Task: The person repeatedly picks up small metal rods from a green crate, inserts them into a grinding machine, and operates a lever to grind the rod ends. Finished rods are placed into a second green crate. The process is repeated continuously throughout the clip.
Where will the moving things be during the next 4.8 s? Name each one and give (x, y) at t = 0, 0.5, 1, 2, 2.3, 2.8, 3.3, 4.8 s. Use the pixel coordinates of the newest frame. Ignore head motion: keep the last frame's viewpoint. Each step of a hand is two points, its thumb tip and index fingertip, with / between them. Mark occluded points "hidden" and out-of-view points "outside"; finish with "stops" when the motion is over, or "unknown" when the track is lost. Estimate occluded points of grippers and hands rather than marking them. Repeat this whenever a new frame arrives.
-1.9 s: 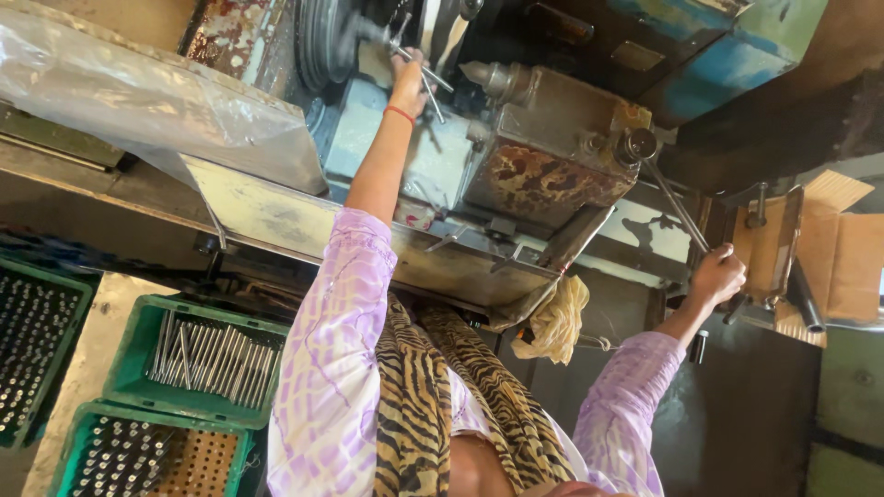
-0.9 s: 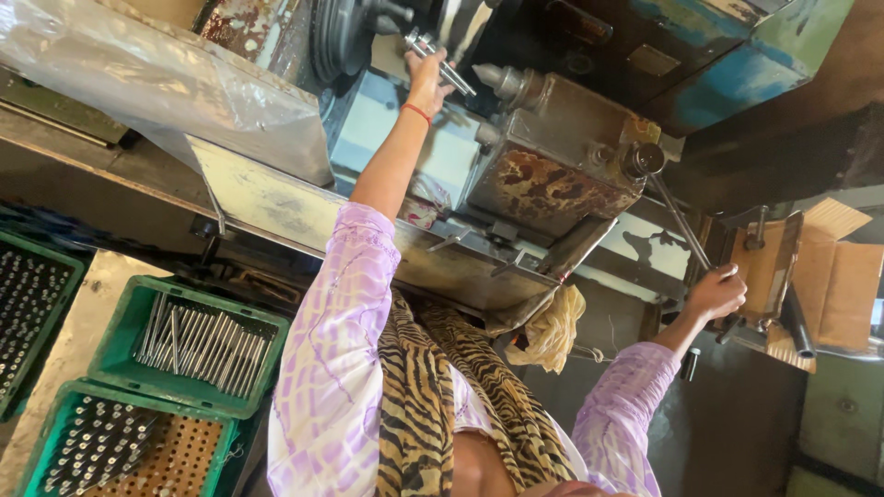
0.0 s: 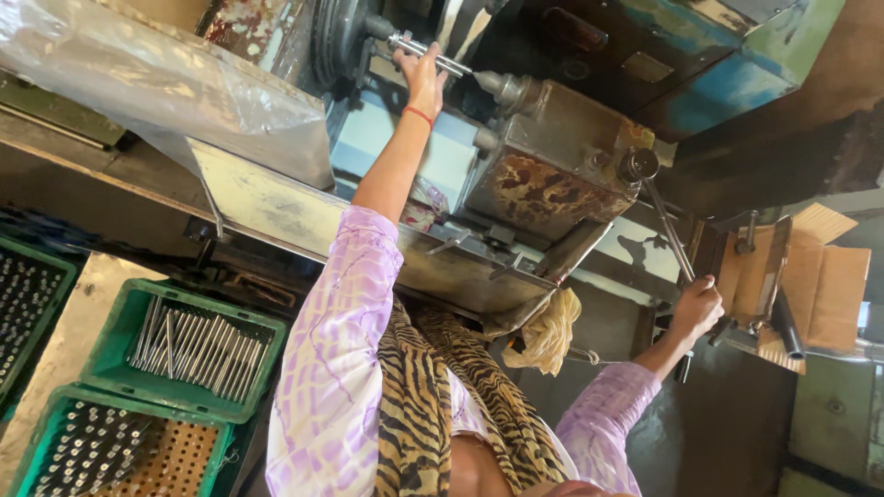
long metal tailstock lever: (670, 232) (677, 234) (692, 260) (692, 260) (692, 260) (692, 260) (692, 260) hidden
steel rod: (431, 64) (435, 65) (401, 164) outside outside outside outside outside
steel rod: (441, 58) (446, 63) (425, 109) hidden hidden hidden hidden hidden
metal ring clamp with screw: (398, 46) (403, 49) (388, 114) outside outside outside outside outside
metal ring clamp with screw: (407, 40) (412, 45) (385, 93) hidden hidden hidden hidden hidden
small metal ring gauge: hidden hidden hidden (364, 412) outside outside outside hidden
left hand: (440, 31)/(403, 17) (446, 34)/(406, 23) (412, 123)/(416, 124) (19, 494)/(37, 469) outside outside outside outside
right hand: (721, 266)/(704, 280) (695, 284)/(721, 279) (529, 384)/(526, 384) (341, 413)/(356, 401) outside outside outside outside

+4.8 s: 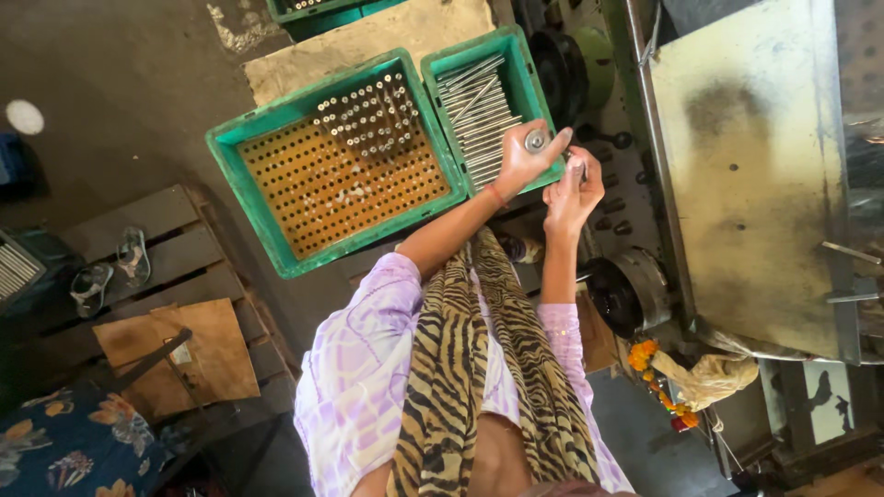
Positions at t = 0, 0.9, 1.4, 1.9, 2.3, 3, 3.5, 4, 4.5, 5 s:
steel rod: (535, 142) (383, 132) hidden hidden hidden hidden hidden hidden hidden hidden
steel rod: hidden hidden hidden hidden hidden hidden hidden (385, 131) (474, 205) (599, 236)
steel rod: hidden hidden hidden hidden (421, 167) (403, 159) stops
steel rod: hidden hidden hidden hidden hidden hidden (403, 169) (363, 153) stops
metal ring clamp with screw: (540, 141) (623, 246) (602, 232) (605, 242) (604, 232) (604, 243) (591, 240) (585, 243) (578, 219) (601, 236)
left hand: (572, 129)/(554, 147) (412, 151)/(396, 137) (424, 122)/(408, 118) (416, 124)/(411, 124) (404, 127)/(401, 122) (404, 135)/(398, 139) (405, 121)/(402, 126) (403, 138)/(401, 139) (505, 154)/(520, 154) (606, 255)/(619, 229)
right hand: (577, 156)/(570, 149) (634, 267)/(637, 264) (614, 253)/(616, 251) (615, 262)/(618, 259) (614, 253)/(618, 249) (611, 264)/(618, 259) (596, 260)/(601, 255) (590, 264)/(595, 259) (588, 247)/(593, 240) (618, 274)/(614, 262)

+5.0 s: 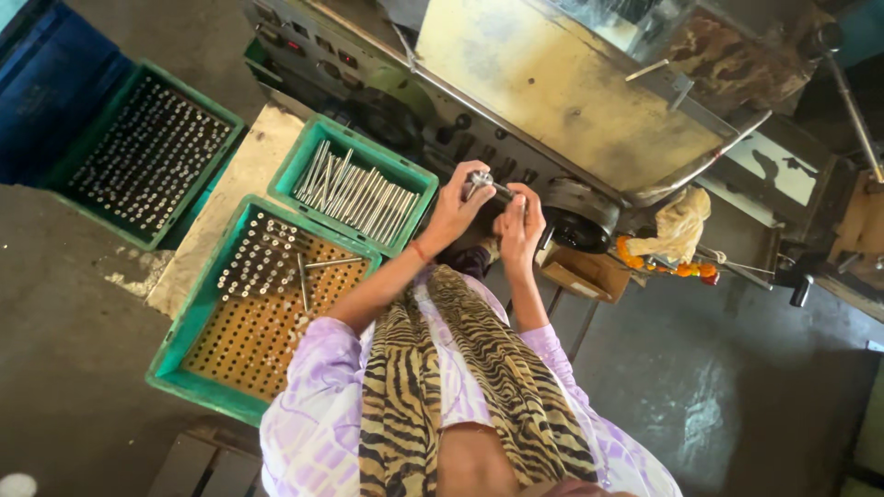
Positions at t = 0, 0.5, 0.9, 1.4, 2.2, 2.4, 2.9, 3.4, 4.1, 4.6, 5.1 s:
long metal tailstock lever: (854, 117) (854, 117) (854, 117) (854, 117) (862, 84) (871, 80) (877, 77) (878, 77) (882, 99) stops
steel rod: hidden hidden hidden outside outside outside outside outside outside (489, 40) (439, 90)
steel rod: (477, 182) (484, 183) (576, 105) outside outside outside outside outside outside hidden hidden
metal ring clamp with screw: (481, 181) (509, 147) (581, 104) outside outside outside outside outside outside hidden hidden
metal ring clamp with screw: hidden hidden hidden hidden outside outside outside outside outside (480, 35) (436, 90)
left hand: (492, 191)/(485, 166) (532, 154)/(523, 158) (606, 114)/(592, 111) outside outside outside outside outside outside (500, 41)/(494, 48) (457, 88)/(441, 91)
right hand: (518, 196)/(510, 191) (546, 173)/(540, 179) (609, 134)/(605, 136) (750, 31)/(763, 22) outside outside outside outside (727, 187)/(737, 189) (719, 162)/(728, 161) (711, 168)/(720, 171)

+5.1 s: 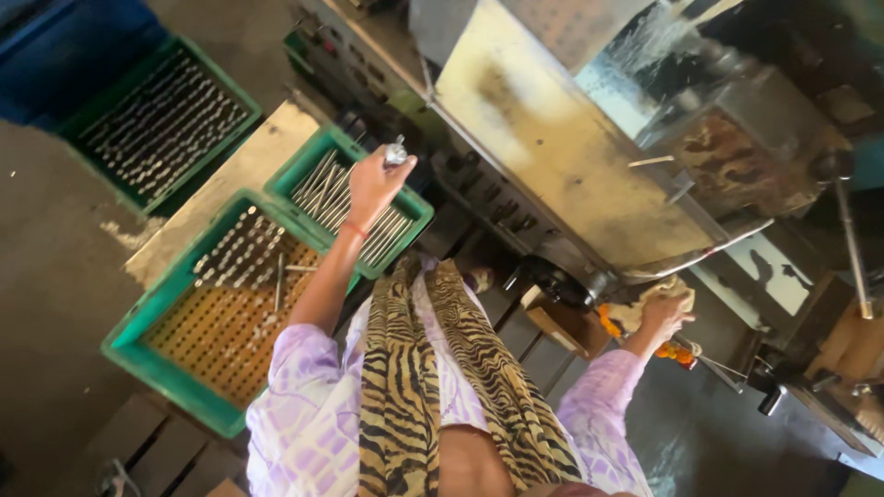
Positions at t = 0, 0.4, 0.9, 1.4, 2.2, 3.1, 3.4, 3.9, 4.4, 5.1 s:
steel rod: (394, 159) (364, 199) (339, 226) (320, 207) (296, 153) hidden hidden hidden hidden hidden
metal ring clamp with screw: (395, 155) (369, 194) (354, 221) (326, 202) (473, 265) (445, 226) (440, 231) (433, 238) (433, 249) (410, 266)
left hand: (414, 159)/(400, 157) (395, 185)/(382, 206) (380, 216)/(349, 226) (345, 192)/(348, 201) (311, 159)/(309, 137) (294, 145)/(285, 127) (304, 160)/(306, 157) (335, 152)/(335, 155) (354, 188)/(358, 186) (300, 269)/(293, 260)
right hand: (662, 284)/(671, 288) (418, 221)/(415, 224) (385, 205)/(380, 218) (344, 197)/(344, 191) (487, 279)/(489, 277) (459, 242)/(463, 240) (455, 247)/(460, 243) (448, 254)/(452, 251) (448, 267)/(453, 262) (426, 281)/(431, 275)

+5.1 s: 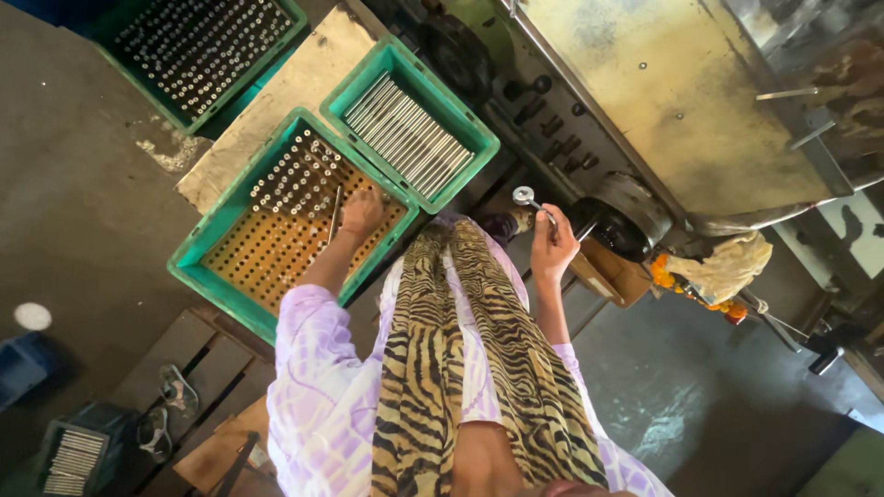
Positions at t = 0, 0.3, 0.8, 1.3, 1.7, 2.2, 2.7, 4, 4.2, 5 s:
steel rod: (366, 203) (379, 196) (516, 164) (529, 217) (517, 184) (590, 157) (700, 157) outside outside outside
metal ring clamp with screw: (525, 196) (528, 197) (534, 165) (543, 220) (563, 157) (611, 156) (840, 108) outside outside outside
left hand: (391, 194)/(382, 184) (374, 190)/(374, 187) (521, 181)/(530, 152) (546, 238)/(555, 216) (585, 170)/(573, 172) (645, 175)/(629, 167) (868, 132)/(848, 129) outside outside outside
right hand: (541, 214)/(545, 207) (545, 215)/(550, 208) (563, 195)/(560, 182) (565, 206)/(562, 237) (587, 183)/(588, 182) (637, 187)/(635, 178) (822, 191)/(813, 181) outside outside outside

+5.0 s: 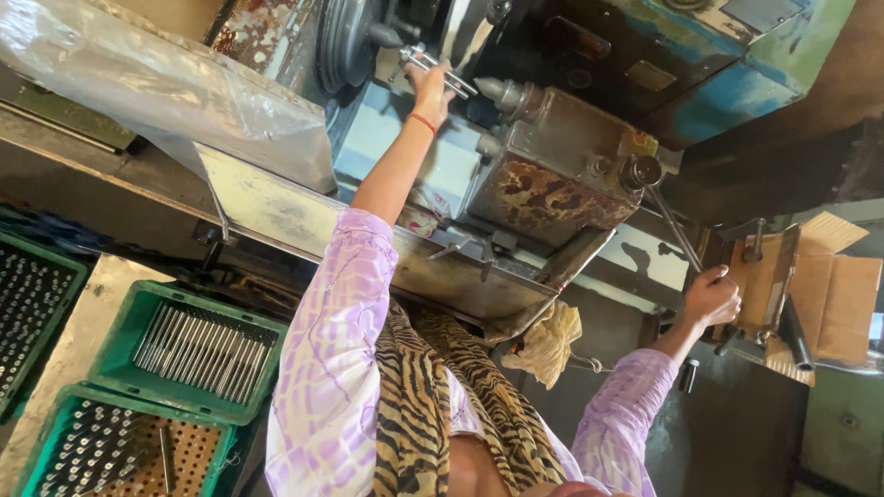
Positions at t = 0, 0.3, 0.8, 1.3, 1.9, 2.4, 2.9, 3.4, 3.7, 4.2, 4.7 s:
long metal tailstock lever: (675, 232) (671, 238) (676, 231) (672, 238) (671, 244) (674, 247) (681, 259) (681, 259) (681, 259) hidden hidden
steel rod: (439, 80) (427, 69) (436, 99) (431, 71) (428, 76) (431, 80) (428, 108) (229, 302) (128, 404) outside outside
steel rod: (452, 76) (445, 69) (427, 76) (445, 67) (442, 71) (441, 72) (446, 78) (446, 78) hidden hidden hidden
metal ring clamp with screw: (409, 57) (391, 65) (405, 65) (391, 58) (391, 62) (392, 66) (409, 54) (232, 293) (134, 395) outside outside
left hand: (450, 52)/(422, 39) (438, 43)/(410, 34) (439, 54)/(408, 33) (440, 46)/(408, 30) (437, 51)/(404, 37) (438, 54)/(406, 38) (436, 61)/(432, 68) (256, 295)/(238, 309) (156, 392)/(149, 404) (43, 484)/outside outside
right hand: (730, 257)/(716, 276) (711, 267)/(691, 286) (727, 260)/(712, 279) (715, 267)/(701, 289) (707, 285)/(699, 304) (705, 293)/(708, 298) (552, 385)/(538, 384) (485, 406)/(481, 400) (264, 392)/(260, 392) outside outside

